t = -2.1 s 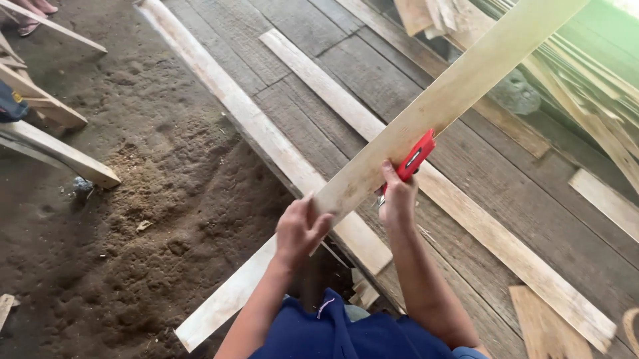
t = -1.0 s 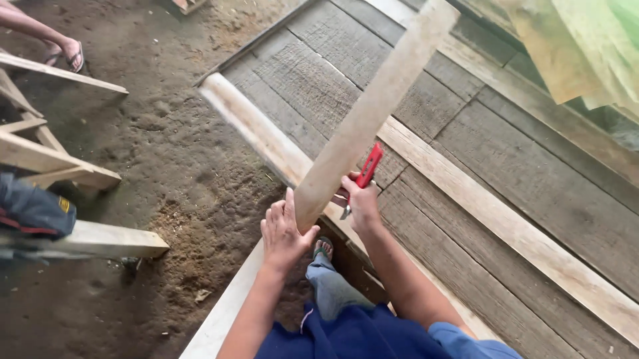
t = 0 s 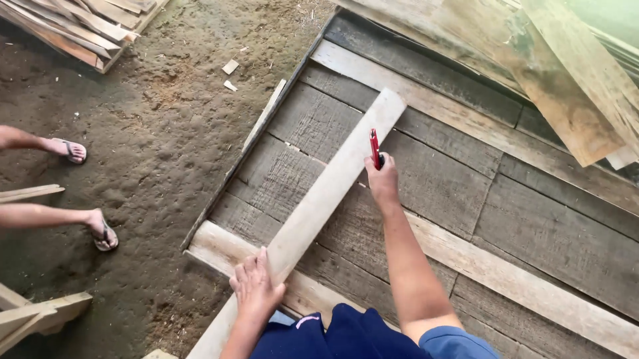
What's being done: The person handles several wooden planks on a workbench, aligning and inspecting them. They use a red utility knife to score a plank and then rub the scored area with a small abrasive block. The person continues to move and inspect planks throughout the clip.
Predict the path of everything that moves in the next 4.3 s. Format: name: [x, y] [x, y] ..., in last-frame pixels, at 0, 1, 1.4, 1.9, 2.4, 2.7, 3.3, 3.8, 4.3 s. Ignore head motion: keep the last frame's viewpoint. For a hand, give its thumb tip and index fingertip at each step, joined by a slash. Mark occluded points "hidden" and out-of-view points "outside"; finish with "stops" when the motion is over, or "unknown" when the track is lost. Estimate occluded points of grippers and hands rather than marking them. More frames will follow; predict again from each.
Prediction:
long pale wooden plank: [293, 241] [297, 190] [301, 183] [304, 178] [304, 179] [304, 178] [303, 179] [304, 181] [291, 200]
red utility knife: [375, 151] [335, 112] [341, 99] [341, 97] stops
left hand: [284, 287]/[262, 250] [296, 241]/[272, 213] [299, 235]/[275, 211] [299, 240]/[277, 216] [301, 245]/[276, 220] [302, 241]/[276, 218] [300, 234]/[277, 212] [295, 239]/[279, 217] [287, 253]/[274, 230]
right hand: [367, 159]/[370, 162] [334, 122]/[343, 108] [342, 108]/[350, 86] [344, 106]/[351, 84] [344, 107]/[349, 85] [344, 106]/[349, 83] [344, 106]/[351, 84] [343, 102]/[353, 85] [340, 101]/[350, 85]

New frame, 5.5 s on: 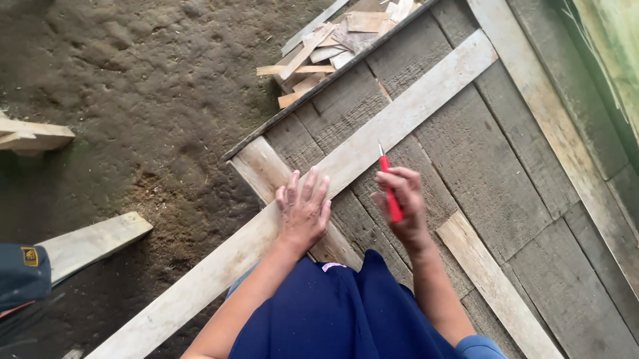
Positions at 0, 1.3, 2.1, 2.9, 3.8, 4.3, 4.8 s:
long pale wooden plank: [329, 177] [343, 163] [273, 224] [263, 233] stops
red utility knife: [389, 186] [444, 89] [331, 176] [311, 190] [316, 195] [328, 209] [316, 194]
left hand: [327, 203]/[326, 181] [322, 204]/[324, 178] [311, 220]/[316, 193] [309, 213]/[310, 198] stops
right hand: [371, 197]/[379, 175] [438, 99]/[435, 101] [332, 184]/[334, 167] [317, 200]/[309, 178] [327, 208]/[326, 202] [335, 223]/[338, 220] [318, 203]/[323, 202]

